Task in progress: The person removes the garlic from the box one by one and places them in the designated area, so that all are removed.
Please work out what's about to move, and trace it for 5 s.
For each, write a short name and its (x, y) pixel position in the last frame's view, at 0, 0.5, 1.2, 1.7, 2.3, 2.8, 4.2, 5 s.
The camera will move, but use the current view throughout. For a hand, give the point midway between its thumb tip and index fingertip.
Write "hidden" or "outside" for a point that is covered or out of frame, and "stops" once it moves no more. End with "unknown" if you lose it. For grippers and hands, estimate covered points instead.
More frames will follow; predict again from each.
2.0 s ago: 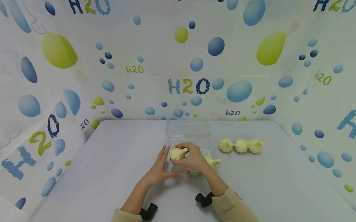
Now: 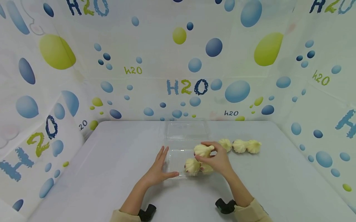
white garlic bulb: (202, 150) (213, 148) (223, 145) (229, 144) (232, 148) (230, 152) (228, 158) (228, 160)
right hand: (194, 150) (205, 146) (215, 143) (221, 142) (224, 146) (222, 150) (222, 153) (225, 147)

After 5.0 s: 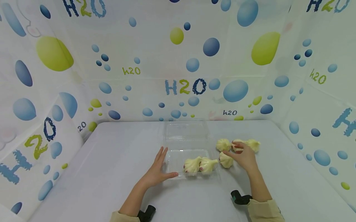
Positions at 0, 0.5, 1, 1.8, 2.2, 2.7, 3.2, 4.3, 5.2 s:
right hand: (224, 147) (224, 144) (220, 143) (209, 146) (203, 149) (193, 152) (186, 156) (178, 165) (181, 162)

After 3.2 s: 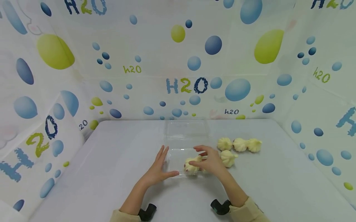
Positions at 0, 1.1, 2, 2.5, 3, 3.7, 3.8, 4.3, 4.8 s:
white garlic bulb: (191, 166) (188, 163) (191, 160) (195, 157) (202, 153) (212, 147) (214, 146) (223, 144) (231, 142)
right hand: (187, 156) (179, 164) (182, 161) (186, 157) (194, 153) (205, 147) (206, 146) (215, 142) (223, 141)

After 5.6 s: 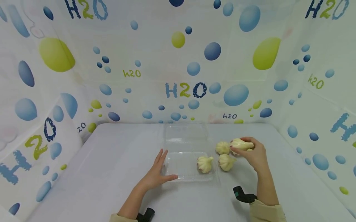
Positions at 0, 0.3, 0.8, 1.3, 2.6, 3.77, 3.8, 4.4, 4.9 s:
white garlic bulb: (240, 146) (243, 146) (249, 148) (248, 152) (242, 159) (242, 162) stops
right hand: (232, 143) (236, 143) (241, 144) (240, 148) (235, 157) (238, 153) (238, 152) (240, 148) (242, 145)

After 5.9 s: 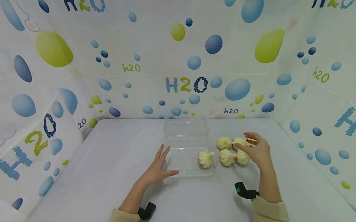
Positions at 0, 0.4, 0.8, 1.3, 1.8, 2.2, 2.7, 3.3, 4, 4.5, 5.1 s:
white garlic bulb: (206, 160) (206, 160) (206, 160) (206, 160) (206, 160) (206, 160) (206, 160) (200, 163) (198, 163) (201, 159) (206, 154)
right hand: (235, 138) (230, 139) (224, 140) (217, 141) (207, 146) (199, 151) (195, 154) (191, 162) (188, 161) (191, 156) (197, 151)

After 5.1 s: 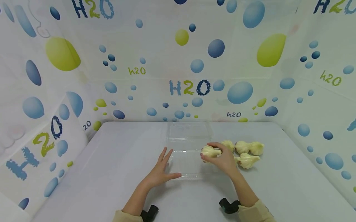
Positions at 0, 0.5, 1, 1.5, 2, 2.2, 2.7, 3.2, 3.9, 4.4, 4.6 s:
white garlic bulb: (209, 153) (218, 151) (227, 149) (238, 148) (248, 147) (252, 147) (263, 146) (270, 148) (270, 155) (265, 159) (263, 159)
right hand: (200, 150) (208, 148) (218, 146) (229, 144) (240, 142) (243, 142) (256, 141) (263, 143) (263, 150) (257, 155) (255, 156)

